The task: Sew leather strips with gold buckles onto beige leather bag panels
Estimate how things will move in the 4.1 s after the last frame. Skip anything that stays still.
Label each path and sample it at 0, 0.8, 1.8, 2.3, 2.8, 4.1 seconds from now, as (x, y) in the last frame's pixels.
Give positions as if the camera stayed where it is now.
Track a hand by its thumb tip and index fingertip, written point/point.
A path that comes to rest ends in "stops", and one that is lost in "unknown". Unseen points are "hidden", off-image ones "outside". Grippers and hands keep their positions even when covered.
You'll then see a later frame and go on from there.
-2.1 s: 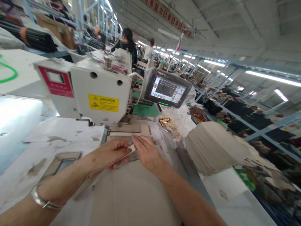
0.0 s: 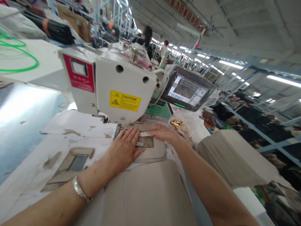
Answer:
left hand: (141, 148)/(139, 132) (141, 147)/(138, 133) (142, 147)/(138, 133) (141, 147)/(138, 133) (141, 147)/(138, 133) (133, 145)/(131, 141)
right hand: (145, 132)/(151, 135) (149, 133)/(153, 136) (152, 133)/(156, 133) (152, 133)/(156, 134) (150, 135)/(155, 135) (151, 137)/(155, 137)

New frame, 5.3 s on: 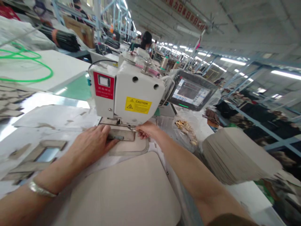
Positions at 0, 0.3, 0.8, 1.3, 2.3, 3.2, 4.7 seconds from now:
beige leather bag panel: (124, 136) (124, 136) (124, 136) (124, 136) (180, 142) (165, 150) hidden
beige leather strip: (119, 128) (130, 129) (143, 130) (144, 130) (172, 139) (162, 148) hidden
gold buckle: (137, 131) (147, 131) (160, 132) (161, 132) (199, 137) hidden hidden
beige leather bag panel: (125, 190) (125, 190) (125, 190) (125, 190) (125, 190) (125, 190) (165, 199)
left hand: (117, 139)/(108, 136) (124, 141)/(120, 137) (133, 144)/(135, 139) (135, 145)/(135, 146) (161, 147)/(154, 139) (161, 159)/(156, 156) (156, 169)/(154, 172)
right hand: (134, 131)/(137, 132) (145, 131)/(146, 132) (156, 133)/(159, 133) (157, 133)/(161, 133) (198, 142)/(198, 134) unknown

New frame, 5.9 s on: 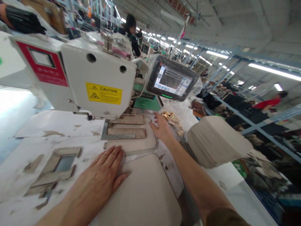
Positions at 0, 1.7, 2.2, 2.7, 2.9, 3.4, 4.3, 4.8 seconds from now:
beige leather strip: hidden hidden hidden (77, 128) (129, 139) (138, 137) (133, 128) (131, 128)
gold buckle: hidden hidden (167, 126) (141, 139) (135, 137) (142, 137) (149, 128) (146, 128)
left hand: (128, 174)/(124, 152) outside unknown

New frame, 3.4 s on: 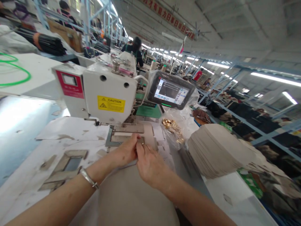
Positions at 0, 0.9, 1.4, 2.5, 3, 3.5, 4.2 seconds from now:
beige leather strip: (138, 143) (134, 134) (132, 134) (133, 133) (132, 133) (133, 134) (127, 134)
gold buckle: (142, 142) (149, 134) (147, 134) (148, 133) (147, 135) stops
left hand: (142, 153)/(143, 141) (134, 149)/(130, 133) (134, 148)/(127, 132) (134, 148)/(128, 132) (134, 147)/(128, 132) (134, 147)/(128, 132) (139, 146)/(140, 136)
right hand: (141, 157)/(136, 148) (143, 134)/(148, 133) (141, 133)/(147, 133) (142, 132)/(146, 130) (144, 134)/(146, 132) (144, 134)/(146, 133) (143, 136)/(146, 136)

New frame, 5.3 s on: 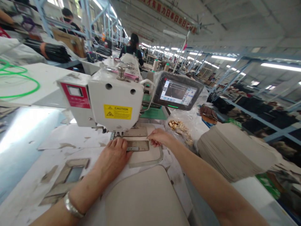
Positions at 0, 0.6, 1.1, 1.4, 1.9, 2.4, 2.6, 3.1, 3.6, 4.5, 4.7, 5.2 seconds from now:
beige leather bag panel: (139, 145) (139, 145) (139, 145) (139, 145) (139, 145) (139, 145) (142, 144) (157, 143) (189, 158) outside (194, 198) (173, 169)
beige leather strip: (133, 138) (114, 139) (115, 136) (126, 136) (136, 136) (136, 138) (137, 136) (154, 138) (174, 148) (167, 195) (169, 174) (163, 165)
gold buckle: (150, 139) (133, 139) (134, 137) (143, 137) (154, 137) (154, 139) (157, 136) (170, 130) (200, 132) (188, 150) (176, 133) (166, 133)
left hand: (129, 150)/(126, 146) (113, 151)/(102, 148) (115, 148)/(106, 144) (120, 155)/(117, 141) (129, 159)/(133, 152) (152, 184)/(150, 175) (149, 183)/(151, 175) (150, 182)/(154, 180) (151, 179)/(156, 172) (161, 165)/(160, 159) (159, 163)/(154, 154) (152, 156)/(150, 151)
right hand: (148, 140)/(150, 140) (130, 140)/(132, 141) (132, 136)/(132, 138) (140, 137)/(141, 138) (151, 136)/(153, 137) (152, 139)/(154, 139) (154, 139)/(156, 138) (166, 132)/(168, 131) (199, 137)/(197, 126) (190, 160)/(177, 132) (198, 129)/(179, 127) (181, 135)/(170, 138)

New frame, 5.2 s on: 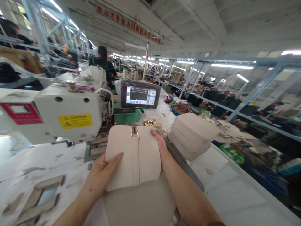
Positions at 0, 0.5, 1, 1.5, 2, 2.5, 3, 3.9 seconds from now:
beige leather bag panel: (134, 156) (132, 158) (128, 167) (127, 169) (130, 175) (127, 181) (127, 183) (127, 187)
beige leather strip: (136, 160) (133, 164) (123, 173) (121, 174) (133, 179) (132, 184) stops
gold buckle: (135, 131) (132, 133) (123, 140) (125, 142) (132, 149) (128, 153) (127, 155) (125, 158)
left hand: (122, 154)/(121, 151) (117, 153)/(106, 145) (126, 157)/(120, 157) (126, 158)/(121, 160) (124, 158)/(122, 160) (125, 162)/(121, 165) (125, 164)/(122, 166) (124, 167)/(122, 168)
right hand: (150, 130)/(141, 135) (148, 133)/(141, 135) (140, 140)/(129, 150) (131, 149)/(127, 151) (130, 156)/(130, 149) unknown

